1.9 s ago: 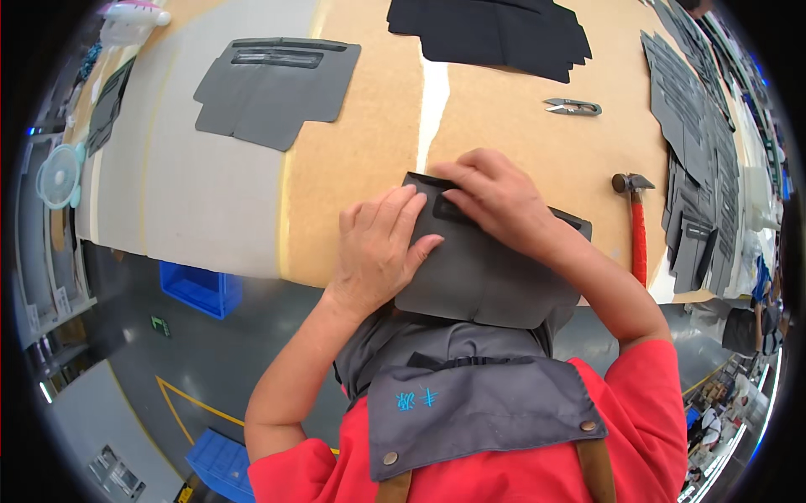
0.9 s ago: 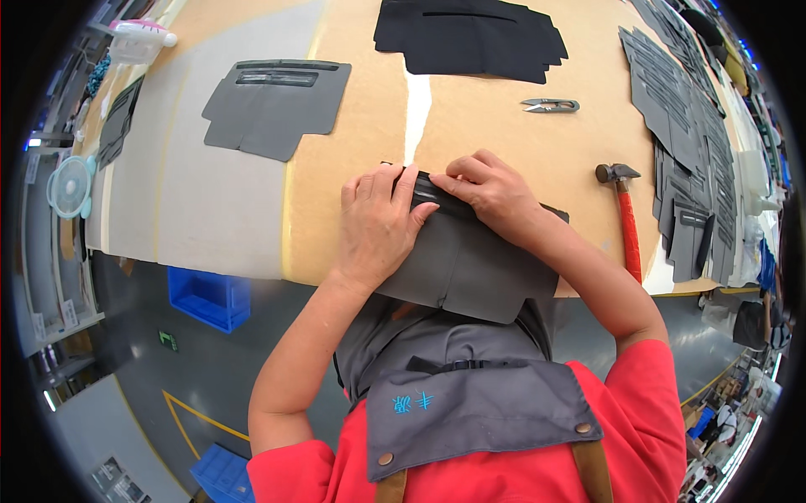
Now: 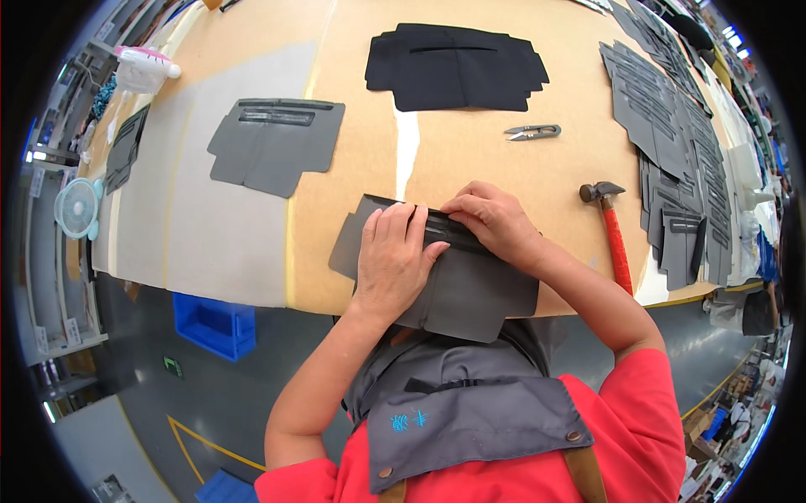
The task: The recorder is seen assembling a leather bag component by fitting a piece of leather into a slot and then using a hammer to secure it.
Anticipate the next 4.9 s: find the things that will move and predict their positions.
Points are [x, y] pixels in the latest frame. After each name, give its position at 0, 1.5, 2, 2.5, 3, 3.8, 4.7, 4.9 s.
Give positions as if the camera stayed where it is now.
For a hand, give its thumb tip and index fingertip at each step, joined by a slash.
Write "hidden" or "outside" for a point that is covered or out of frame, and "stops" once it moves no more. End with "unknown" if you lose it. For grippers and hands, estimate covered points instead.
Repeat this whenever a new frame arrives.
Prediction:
gray leather panel with slot: [435, 270] [421, 270] [424, 265] [420, 271] [421, 263] [435, 248] [455, 255] [460, 249]
metal thread snips: [534, 132] [534, 132] [534, 132] [534, 132] [534, 132] [525, 129] [468, 205] [466, 210]
left hand: [442, 243]/[426, 206] [467, 262]/[457, 222] [472, 261]/[457, 221] [485, 271]/[471, 230] [499, 282]/[491, 238] [405, 217]/[394, 196] [408, 229]/[412, 239] [413, 227]/[416, 235]
right hand: [464, 223]/[443, 206] [483, 240]/[467, 222] [488, 241]/[474, 225] [500, 250]/[485, 237] [518, 260]/[505, 241] [521, 135]/[519, 118] [460, 208]/[451, 214] [464, 220]/[455, 200]

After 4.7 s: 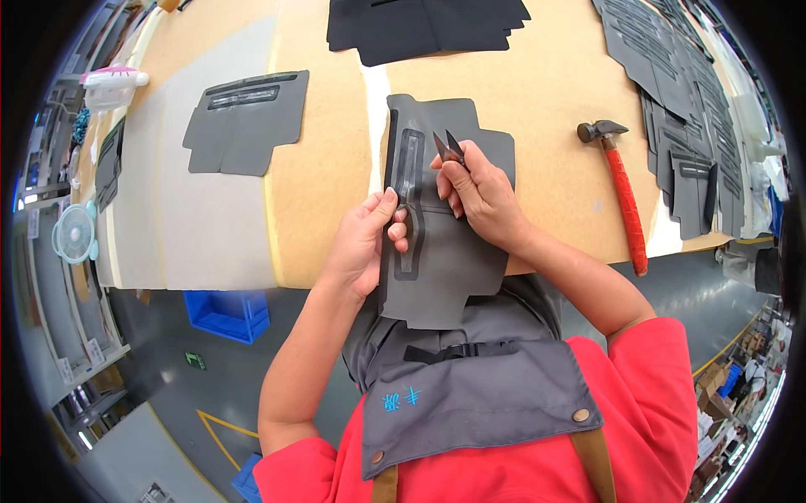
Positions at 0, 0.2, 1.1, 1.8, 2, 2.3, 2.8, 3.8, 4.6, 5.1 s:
gray leather panel with slot: [446, 211] [450, 204] [446, 197] [455, 187] [455, 190] [460, 181] [447, 192] [451, 183] [432, 183] [440, 177]
metal thread snips: [452, 156] [447, 161] [439, 208] [482, 146] [475, 159] [474, 165] [448, 182] [432, 199] [457, 165] [452, 228]
left hand: [391, 188]/[398, 199] [396, 186]/[402, 193] [401, 188]/[407, 196] [346, 201]/[367, 197] [375, 160]/[398, 168] [386, 160]/[396, 169] [395, 194]/[400, 191] [409, 202]/[411, 195] [380, 235]/[394, 228] [400, 230]/[401, 227]
right hand: [444, 160]/[437, 167] [448, 172]/[436, 152] [449, 215]/[439, 191] [448, 142]/[478, 169] [441, 162]/[477, 177] [444, 178]/[476, 175] [457, 193]/[441, 176] [451, 201]/[440, 224] [430, 184]/[453, 184] [475, 234]/[454, 235]

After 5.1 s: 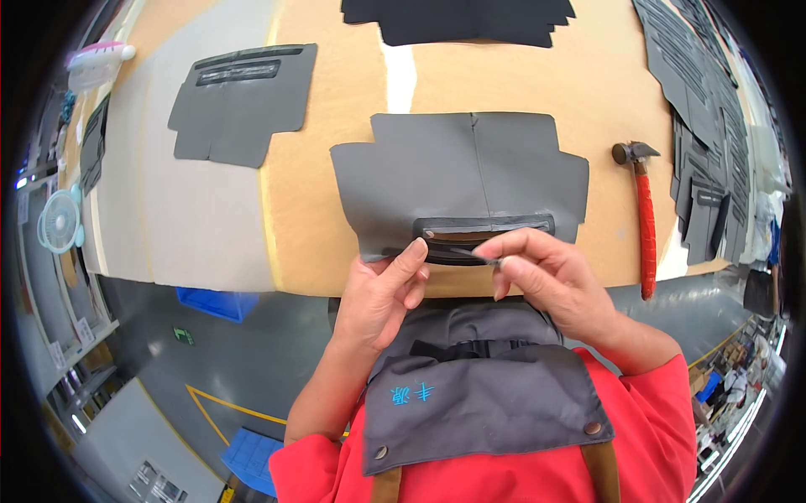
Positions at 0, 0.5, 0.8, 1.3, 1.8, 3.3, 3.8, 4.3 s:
gray leather panel with slot: [466, 186] [475, 189] [474, 191] [478, 199] [479, 198] [491, 186] [490, 205] [482, 215]
metal thread snips: [485, 259] [478, 257] [480, 258] [480, 259] [482, 262] [493, 204] [441, 183] [445, 142]
left hand: [418, 242]/[418, 237] [437, 254]/[431, 245] [439, 260]/[427, 250] [449, 263]/[438, 255] [449, 267]/[441, 259] [114, 260]/[86, 190] unknown
right hand: [504, 261]/[478, 256] [499, 261]/[488, 268] [498, 262]/[491, 266] [496, 262]/[489, 267] [497, 266]/[491, 269] [498, 202]/[492, 211] [450, 183]/[449, 170] [462, 177]/[465, 159]

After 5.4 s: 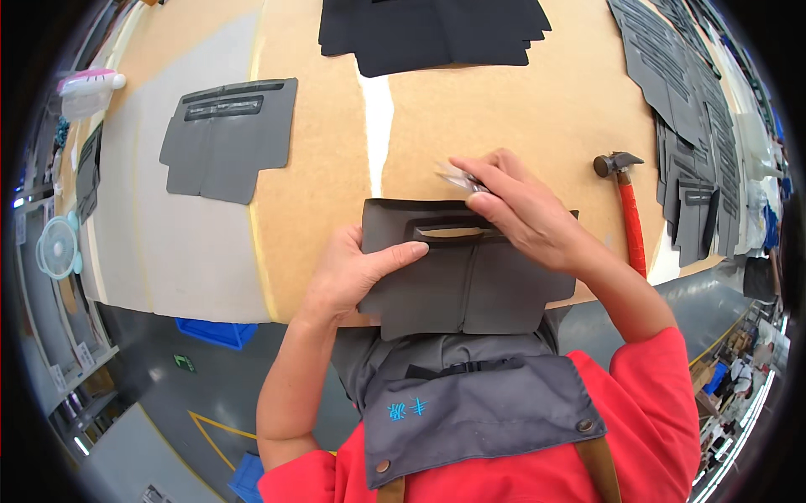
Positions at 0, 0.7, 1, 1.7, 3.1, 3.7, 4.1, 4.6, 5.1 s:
gray leather panel with slot: [469, 267] [471, 270] [472, 272] [472, 260] [486, 273] [480, 274] [459, 271] [450, 277] [453, 275]
metal thread snips: [467, 181] [455, 238] [466, 240] [492, 244] [468, 263] [489, 250] [544, 114] stops
left hand: [422, 248]/[419, 235] [435, 254]/[430, 240] [437, 255]/[432, 243] [417, 243]/[417, 236] [437, 270]/[434, 251] [425, 264]/[419, 244] [370, 234]/[346, 213] [397, 242]/[382, 235] [377, 229]/[373, 231]
right hand: [467, 193]/[461, 171] [473, 237]/[464, 235] unknown

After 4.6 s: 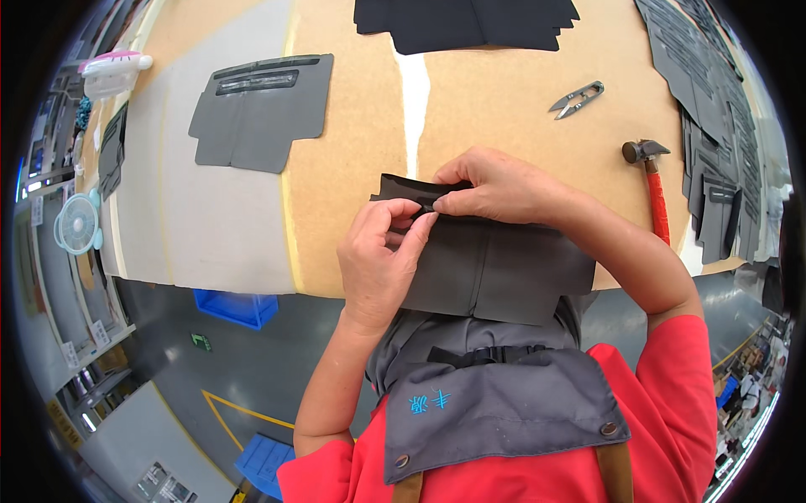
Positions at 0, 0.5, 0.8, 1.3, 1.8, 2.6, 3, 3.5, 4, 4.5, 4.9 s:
gray leather panel with slot: [482, 254] [485, 253] [485, 254] [482, 252] [487, 249] [473, 245] [475, 241] stops
left hand: [431, 217]/[416, 208] [411, 204]/[406, 206] [407, 204]/[403, 207] [401, 202]/[395, 205] [412, 199]/[400, 198] [509, 205]/[502, 201] [518, 204]/[517, 204] [510, 173]/[508, 157] [483, 235]/[486, 229] [485, 234]/[491, 228] [439, 235]/[435, 215]
right hand: [443, 207]/[442, 206] [467, 188]/[458, 165] [474, 206]/[465, 184] [472, 208]/[464, 190] [558, 206]/[564, 166] [534, 209]/[536, 201] [531, 216]/[540, 204] [538, 200]/[545, 200] [539, 193]/[545, 196] [544, 190]/[557, 181] [461, 190]/[463, 158]

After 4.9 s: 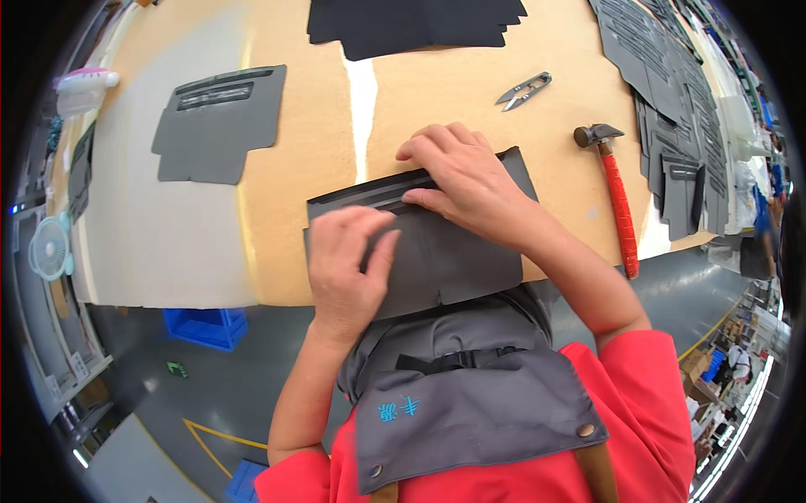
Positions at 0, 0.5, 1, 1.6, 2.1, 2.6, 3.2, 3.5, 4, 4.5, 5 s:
gray leather panel with slot: [426, 236] [433, 238] [441, 236] [442, 237] [439, 239] [439, 242] [439, 241] [437, 240] stops
left hand: [393, 236]/[387, 216] [382, 227]/[374, 201] [358, 195]/[343, 175] [372, 194]/[367, 194] [373, 186]/[367, 188] [375, 186]/[365, 189] [375, 187]/[365, 186] [368, 190]/[360, 188] [371, 213]/[381, 189] [364, 217]/[373, 192] [356, 222]/[373, 197]
right hand: [412, 190]/[411, 159] [437, 187]/[449, 180] [419, 202]/[425, 191] [425, 208]/[398, 192] [429, 218]/[395, 190] [422, 220]/[397, 191] [422, 220]/[395, 189] [421, 220]/[396, 189] [422, 216]/[391, 189] [421, 218]/[390, 189] [417, 221]/[392, 194]

